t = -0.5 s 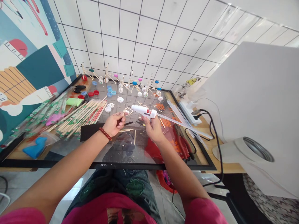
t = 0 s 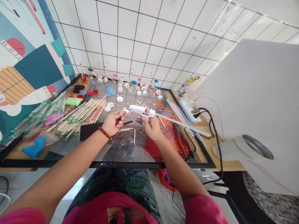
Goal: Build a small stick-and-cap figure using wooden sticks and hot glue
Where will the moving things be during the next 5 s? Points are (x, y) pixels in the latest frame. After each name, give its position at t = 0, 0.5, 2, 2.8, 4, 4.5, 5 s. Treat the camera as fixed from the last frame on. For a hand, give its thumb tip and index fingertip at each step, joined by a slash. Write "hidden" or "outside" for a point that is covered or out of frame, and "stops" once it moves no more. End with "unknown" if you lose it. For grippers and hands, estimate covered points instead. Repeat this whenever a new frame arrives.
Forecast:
white hot glue gun: (143, 111) hidden (141, 112) (164, 105) (160, 109) stops
short wooden stick: (123, 111) (123, 111) (124, 112) (121, 110) (122, 108) (123, 110) (140, 109)
left hand: (124, 114)/(124, 114) (124, 114)/(125, 114) (125, 114)/(126, 115) (122, 112)/(123, 112) (126, 112)/(122, 112) (128, 114)/(123, 112) (130, 121)/(129, 120)

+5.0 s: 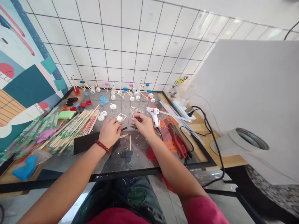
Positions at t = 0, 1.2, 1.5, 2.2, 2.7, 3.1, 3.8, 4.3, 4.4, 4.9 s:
short wooden stick: (133, 114) (131, 118) (128, 121) (127, 122) (126, 122) (126, 121) (129, 117) (129, 117) (128, 117) (126, 121)
narrow black strip: (124, 129) (124, 125) (119, 120) (119, 121) (119, 121) (120, 120) (124, 127) (123, 126) (123, 127) (118, 122)
left hand: (124, 128)/(123, 128) (124, 127)/(123, 128) (124, 123)/(120, 120) (122, 123)/(119, 119) (122, 123)/(120, 120) (123, 123)/(121, 119) (125, 129)/(125, 130) (126, 128)/(124, 128) (127, 125)/(122, 125) (121, 123)/(120, 120)
right hand: (129, 117)/(130, 119) (130, 119)/(129, 120) (128, 123)/(125, 122) (127, 124)/(124, 123) (127, 124)/(124, 123) (128, 123)/(124, 123) (131, 120)/(128, 119) (131, 120)/(128, 119) (130, 120)/(128, 119) (128, 123)/(125, 122)

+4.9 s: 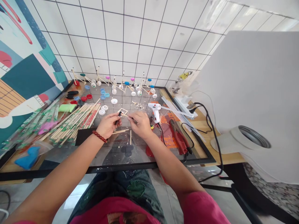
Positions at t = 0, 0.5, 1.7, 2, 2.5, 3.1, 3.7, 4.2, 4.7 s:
narrow black strip: (119, 116) (120, 118) (119, 120) (120, 118) (120, 121) (119, 122) (119, 121) (117, 119) (117, 118)

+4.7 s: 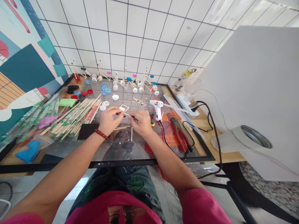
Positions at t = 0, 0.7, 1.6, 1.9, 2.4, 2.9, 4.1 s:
left hand: (122, 113)/(124, 114) (127, 113)/(121, 113) (127, 113)/(123, 114) (128, 114)/(122, 116) (129, 112)/(124, 114) (126, 109)/(124, 117) (128, 116)/(122, 117)

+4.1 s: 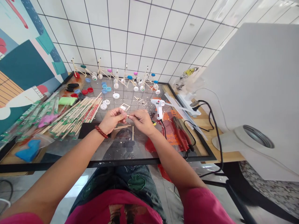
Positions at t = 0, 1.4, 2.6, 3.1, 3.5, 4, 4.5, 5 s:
white hot glue gun: (159, 105) (158, 104) (138, 109) stops
short wooden stick: (128, 116) (118, 108) (121, 109) (122, 111) stops
left hand: (130, 115)/(123, 116) (122, 103)/(122, 108) (125, 110)/(121, 111) stops
right hand: (128, 116)/(128, 121) (158, 111)/(160, 114) (136, 114)/(138, 117) (137, 114)/(135, 113) stops

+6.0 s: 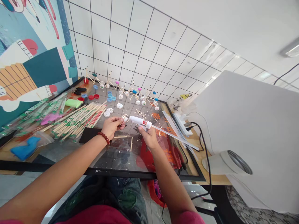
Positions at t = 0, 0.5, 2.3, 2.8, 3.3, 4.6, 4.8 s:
white hot glue gun: (142, 123) (140, 123) hidden (144, 121) hidden (161, 122) (161, 121)

